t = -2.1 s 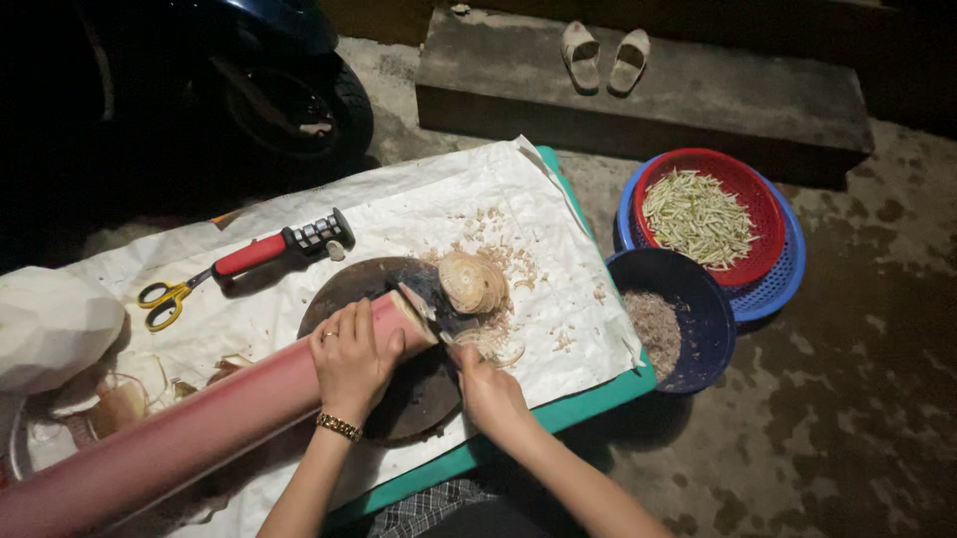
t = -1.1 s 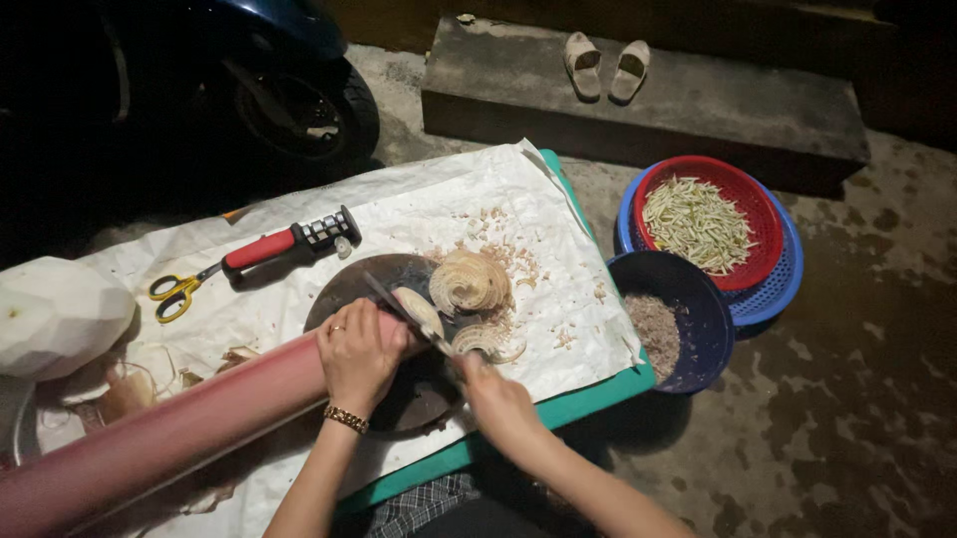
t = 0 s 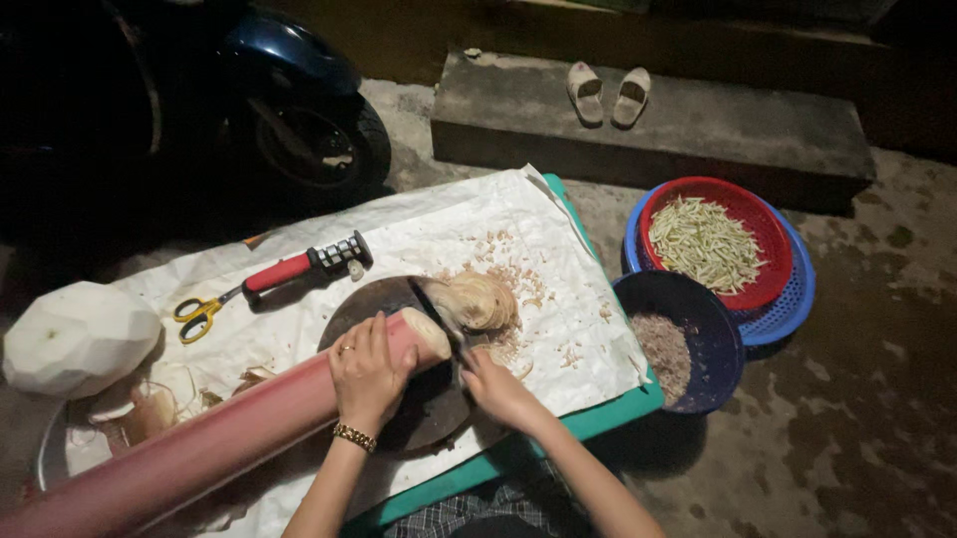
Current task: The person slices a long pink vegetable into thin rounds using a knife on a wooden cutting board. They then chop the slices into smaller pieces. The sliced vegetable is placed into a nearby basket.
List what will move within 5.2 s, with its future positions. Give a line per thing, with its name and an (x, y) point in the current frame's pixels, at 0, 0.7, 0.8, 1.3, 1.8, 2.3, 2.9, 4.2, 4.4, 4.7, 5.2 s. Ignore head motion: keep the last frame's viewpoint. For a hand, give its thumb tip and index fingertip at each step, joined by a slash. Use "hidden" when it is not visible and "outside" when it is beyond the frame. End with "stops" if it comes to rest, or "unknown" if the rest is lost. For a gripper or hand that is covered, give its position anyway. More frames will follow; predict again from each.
kitchen knife: (446, 329) (467, 407) (460, 396) (456, 378) (452, 363) (436, 324) (475, 369) (448, 365) (432, 343) (426, 326) (448, 331)
long pink vegetable stalk: (229, 435) (227, 435) (224, 441) (222, 439) (220, 441) (226, 451) (224, 446) (219, 454) (217, 451) (222, 450) (230, 447)
left hand: (414, 345)/(379, 313) (415, 348)/(381, 311) (413, 343)/(382, 311) (411, 335)/(386, 309) (411, 334)/(387, 311) (416, 346)/(386, 312) (411, 376)/(380, 308) (409, 345)/(377, 321) (408, 349)/(379, 323) stops
right hand: (457, 368)/(467, 348) (490, 462)/(506, 449) (480, 445)/(493, 426) (482, 433)/(493, 413) (476, 411)/(483, 389) (456, 365)/(464, 348) (505, 414)/(509, 405) (494, 407)/(482, 389) (477, 396)/(466, 371) (479, 380)/(470, 360) (474, 377)/(479, 362)

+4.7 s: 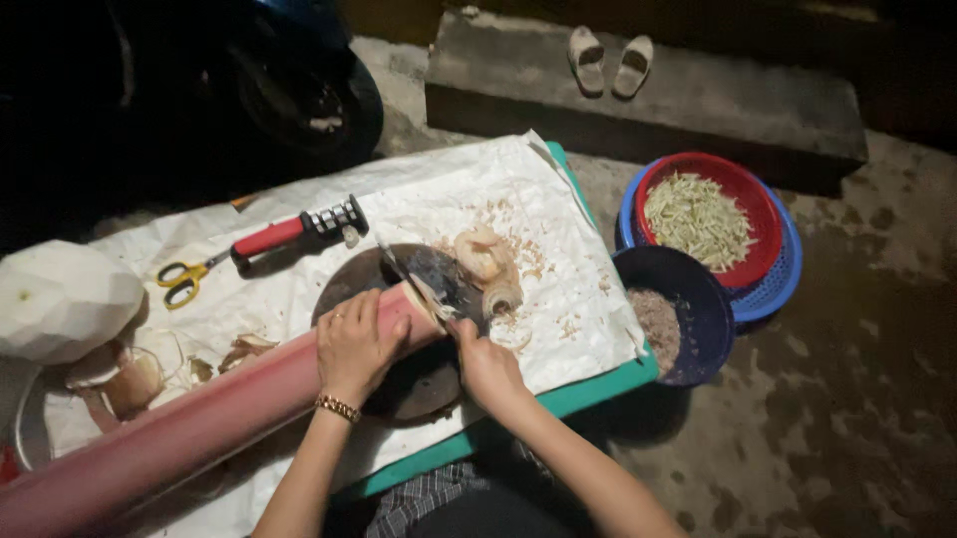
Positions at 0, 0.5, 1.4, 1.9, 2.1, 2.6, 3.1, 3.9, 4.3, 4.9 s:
kitchen knife: (422, 294) (444, 300) (420, 310) (434, 311) (447, 329) (471, 332) (456, 358) (453, 325) (469, 293) (463, 364)
right hand: (475, 349)/(466, 330) (469, 347)/(475, 332) (469, 365)/(468, 350) (478, 365)/(475, 350) (496, 380)/(491, 365) (483, 372)/(492, 359) (498, 400)/(496, 385) (473, 359)/(483, 344) (483, 342)/(487, 343) (499, 413)/(511, 401)

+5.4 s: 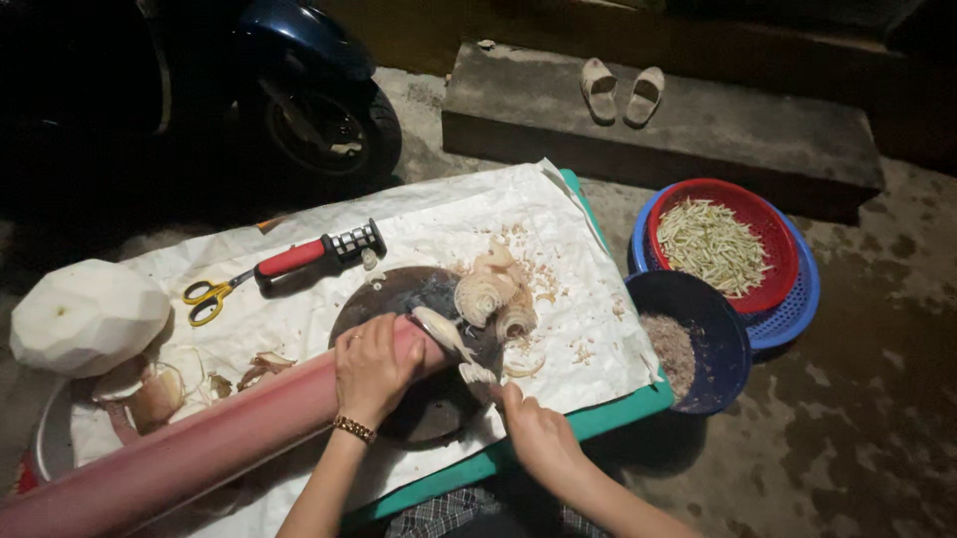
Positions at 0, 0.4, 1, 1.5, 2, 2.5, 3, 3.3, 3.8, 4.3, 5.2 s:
kitchen knife: (468, 365) (473, 351) (482, 311) (492, 321) (511, 348) (530, 348) (525, 385) (489, 386) (478, 384) (484, 384) (470, 383)
small pale vegetable scrap: (369, 259) (369, 259) (369, 259) (369, 259) (378, 272) (456, 270) hidden hidden hidden hidden hidden
left hand: (419, 341)/(390, 317) (425, 344)/(396, 319) (413, 346)/(391, 307) (364, 304)/(348, 278) (394, 285)/(386, 262) (444, 272)/(448, 265) (431, 326)/(412, 292) (432, 346)/(386, 305) (428, 338)/(387, 304) stops
right hand: (513, 405)/(506, 383) (510, 390)/(504, 373) (513, 349)/(502, 366) (504, 381)/(510, 359) (523, 413)/(527, 398) (538, 417)/(544, 404) (537, 430)/(546, 397) (512, 449)/(520, 410) (514, 452)/(522, 418) (507, 432)/(514, 412) (500, 433)/(506, 405)

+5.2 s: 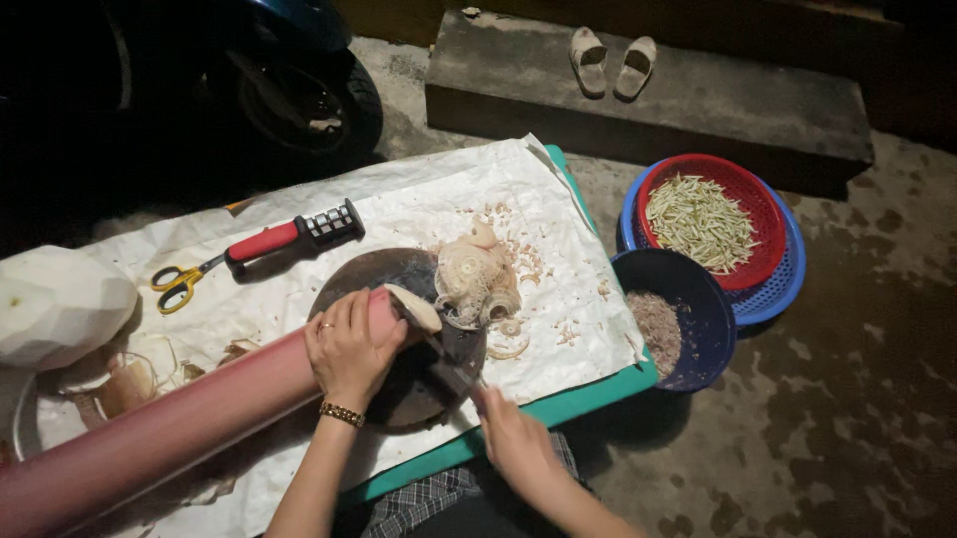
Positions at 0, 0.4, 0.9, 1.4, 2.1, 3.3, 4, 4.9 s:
kitchen knife: (453, 369) (468, 369) (468, 348) (467, 365) (453, 356) (460, 307) (455, 363) (429, 309)
right hand: (484, 419)/(490, 391) (497, 419)/(505, 397) (490, 402)/(495, 377) (481, 404)/(492, 388) (481, 410)/(484, 384) (479, 361)/(485, 342) (500, 426)/(508, 404) (458, 355)/(457, 332)

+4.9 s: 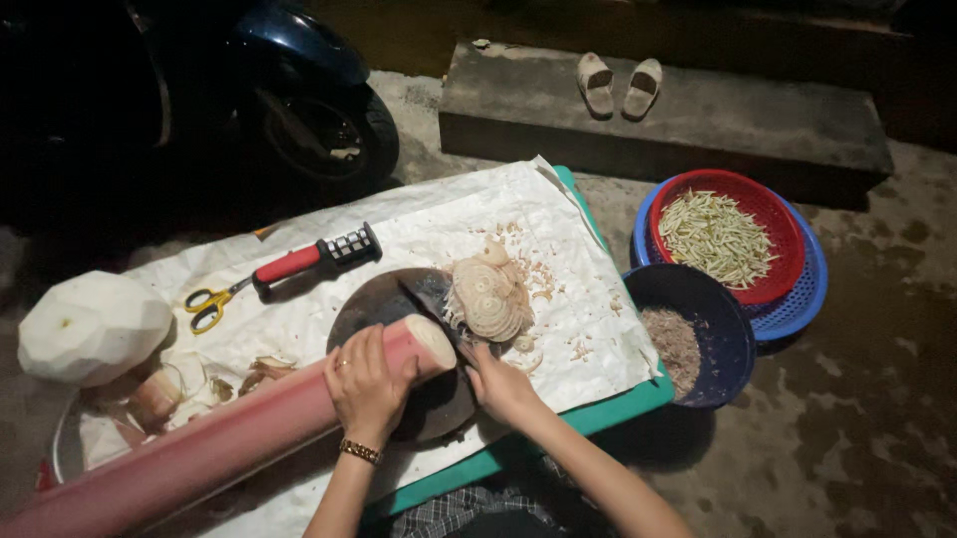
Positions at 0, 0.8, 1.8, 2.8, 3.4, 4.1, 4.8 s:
kitchen knife: (441, 326) (456, 363) (448, 336) (425, 344) (450, 354) (468, 335) (486, 279)
right hand: (470, 371)/(469, 348) (503, 406)/(493, 384) (477, 377)/(485, 361) (483, 395)/(474, 375) (497, 400)/(485, 377) (496, 376)/(489, 373) (496, 327)/(502, 300)

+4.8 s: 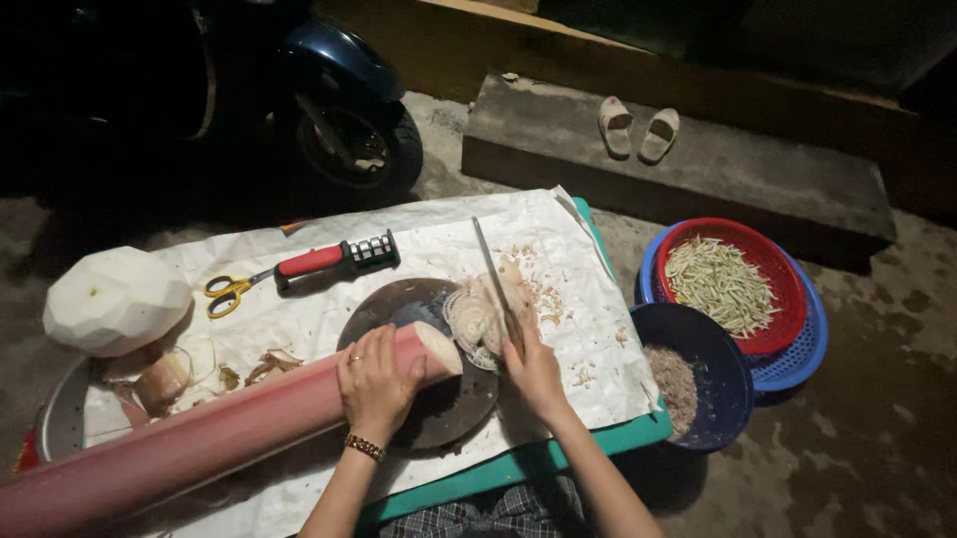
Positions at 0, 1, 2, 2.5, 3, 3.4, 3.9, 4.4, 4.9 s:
kitchen knife: (498, 291) (429, 342) (457, 342) (472, 400) (452, 359) (471, 377) (469, 375) (476, 402) (445, 354)
right hand: (503, 339)/(511, 313) (483, 394)/(480, 381) (475, 389)/(475, 362) (489, 450)/(503, 438) (483, 419)/(483, 400) (498, 428)/(499, 407) (492, 419)/(501, 402) (490, 449)/(503, 435) (476, 413)/(483, 399)

